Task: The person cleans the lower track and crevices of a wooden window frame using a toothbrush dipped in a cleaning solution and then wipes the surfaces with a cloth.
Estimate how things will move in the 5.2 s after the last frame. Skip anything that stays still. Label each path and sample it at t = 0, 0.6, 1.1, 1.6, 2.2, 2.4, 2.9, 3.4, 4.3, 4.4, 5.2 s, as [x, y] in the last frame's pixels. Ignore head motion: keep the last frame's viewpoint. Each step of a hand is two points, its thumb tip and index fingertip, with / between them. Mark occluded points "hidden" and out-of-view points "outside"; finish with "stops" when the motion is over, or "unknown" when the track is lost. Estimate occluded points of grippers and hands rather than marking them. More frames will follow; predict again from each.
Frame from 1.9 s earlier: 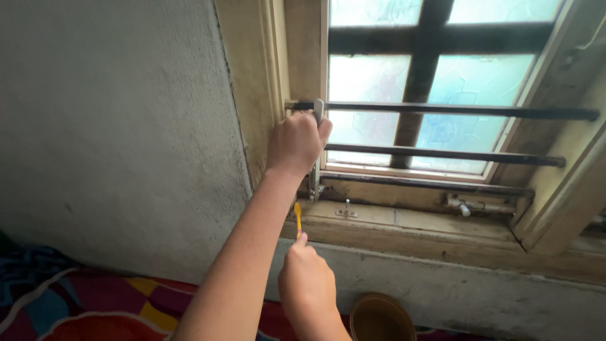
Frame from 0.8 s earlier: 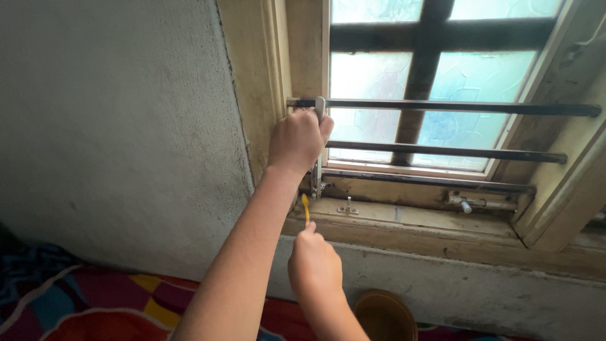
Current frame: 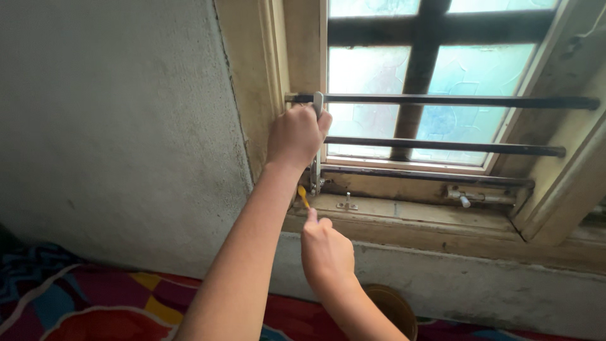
yellow and purple toothbrush: [310, 208] [306, 227] [328, 237] [325, 238] [367, 242] [439, 235] [381, 224] [371, 223] [433, 235] [448, 240] [515, 249]
right hand: [318, 233]/[314, 205] [314, 263]/[312, 228] [342, 259]/[334, 237] [335, 265]/[331, 241] [371, 268]/[375, 245] [440, 261]/[441, 243] [391, 250]/[386, 236] [383, 249]/[379, 232] [437, 260]/[436, 236] [448, 266]/[450, 243] [512, 278]/[516, 250]

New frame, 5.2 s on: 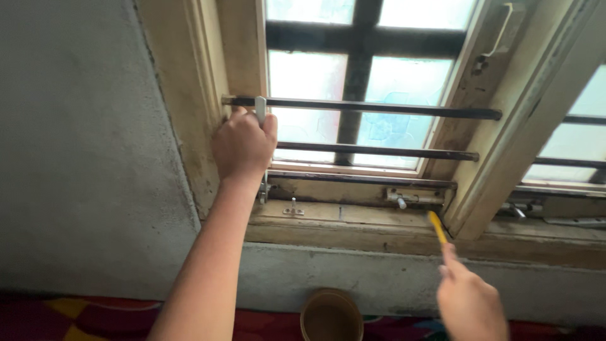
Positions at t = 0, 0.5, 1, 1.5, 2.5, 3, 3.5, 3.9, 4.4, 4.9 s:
yellow and purple toothbrush: [444, 242] [443, 248] [368, 239] [314, 234] [345, 227] [348, 209] [317, 203] [305, 204] [341, 209] [355, 208]
right hand: [442, 269]/[445, 243] [440, 275]/[441, 250] [382, 269]/[375, 234] [321, 275]/[319, 235] [356, 251]/[350, 227] [377, 220]/[347, 210] [346, 213]/[319, 205] [337, 214]/[308, 203] [364, 225]/[341, 209] [385, 223]/[354, 208]

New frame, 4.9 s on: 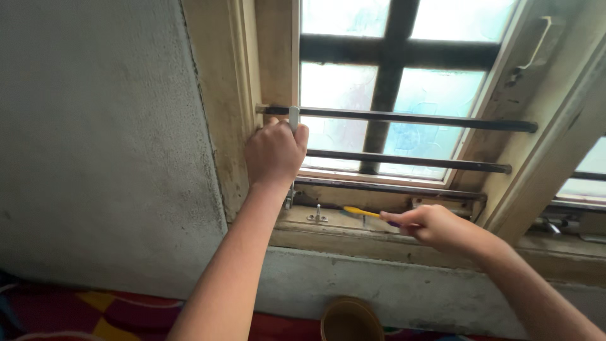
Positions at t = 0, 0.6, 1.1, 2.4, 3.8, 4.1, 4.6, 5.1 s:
yellow and purple toothbrush: [381, 217] [362, 215] [331, 214] [326, 224] [348, 228] [358, 228] [335, 215] [392, 300]
right hand: [412, 233]/[379, 216] [387, 232]/[364, 219] [358, 230]/[329, 215] [353, 238]/[323, 222] [382, 240]/[343, 230] [384, 239]/[354, 227] [360, 228]/[331, 213] [416, 310]/[396, 303]

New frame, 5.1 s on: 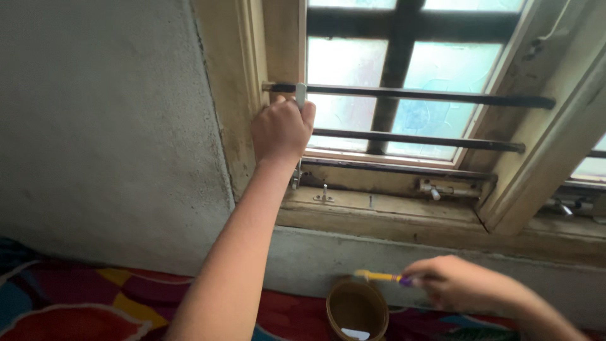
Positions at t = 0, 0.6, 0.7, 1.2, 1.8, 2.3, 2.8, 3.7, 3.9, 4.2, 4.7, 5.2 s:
yellow and purple toothbrush: [398, 278] [371, 314] [372, 301] [372, 297] [369, 247] [367, 199] [372, 197] [317, 188] [349, 194] [390, 202] [348, 192] [406, 207]
right hand: [421, 288]/[402, 281] [374, 312]/[375, 310] [378, 304]/[381, 303] [381, 307]/[379, 305] [409, 304]/[403, 302] [392, 213]/[368, 196] [391, 211]/[375, 205] [348, 191]/[320, 182] [382, 198]/[350, 186] [424, 209]/[392, 193] [381, 198]/[350, 185] [434, 217]/[409, 198]

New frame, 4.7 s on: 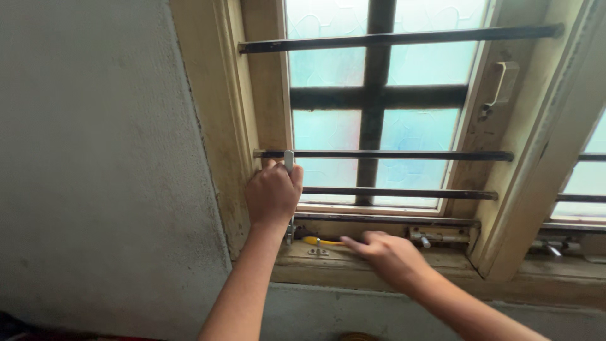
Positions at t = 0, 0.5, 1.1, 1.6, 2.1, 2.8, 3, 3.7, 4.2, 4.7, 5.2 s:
yellow and purple toothbrush: [341, 243] [398, 257] [417, 262] [407, 259] [341, 257] [311, 255] [322, 257] [349, 271] [348, 260] [329, 265] [333, 276]
right hand: [373, 249]/[342, 237] [426, 266]/[400, 248] [457, 279]/[425, 260] [440, 269]/[411, 253] [358, 268]/[343, 258] [339, 283]/[315, 257] [346, 284]/[325, 256] [388, 281]/[350, 269] [366, 278]/[349, 262] [338, 302]/[336, 267] [337, 317]/[337, 277]

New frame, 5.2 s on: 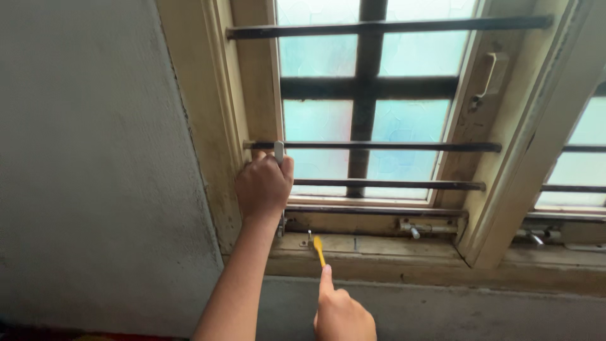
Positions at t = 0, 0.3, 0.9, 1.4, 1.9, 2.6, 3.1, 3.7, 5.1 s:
yellow and purple toothbrush: [324, 265] [320, 268] [320, 257] [311, 262] [311, 251] [311, 257] [310, 252] [331, 258] [399, 275]
right hand: [328, 305]/[328, 266] [328, 306]/[325, 265] [326, 295]/[325, 258] [325, 301]/[313, 261] [325, 285]/[319, 250] [327, 297]/[319, 258] [324, 293]/[317, 254] [342, 288]/[338, 256] [399, 306]/[400, 281]

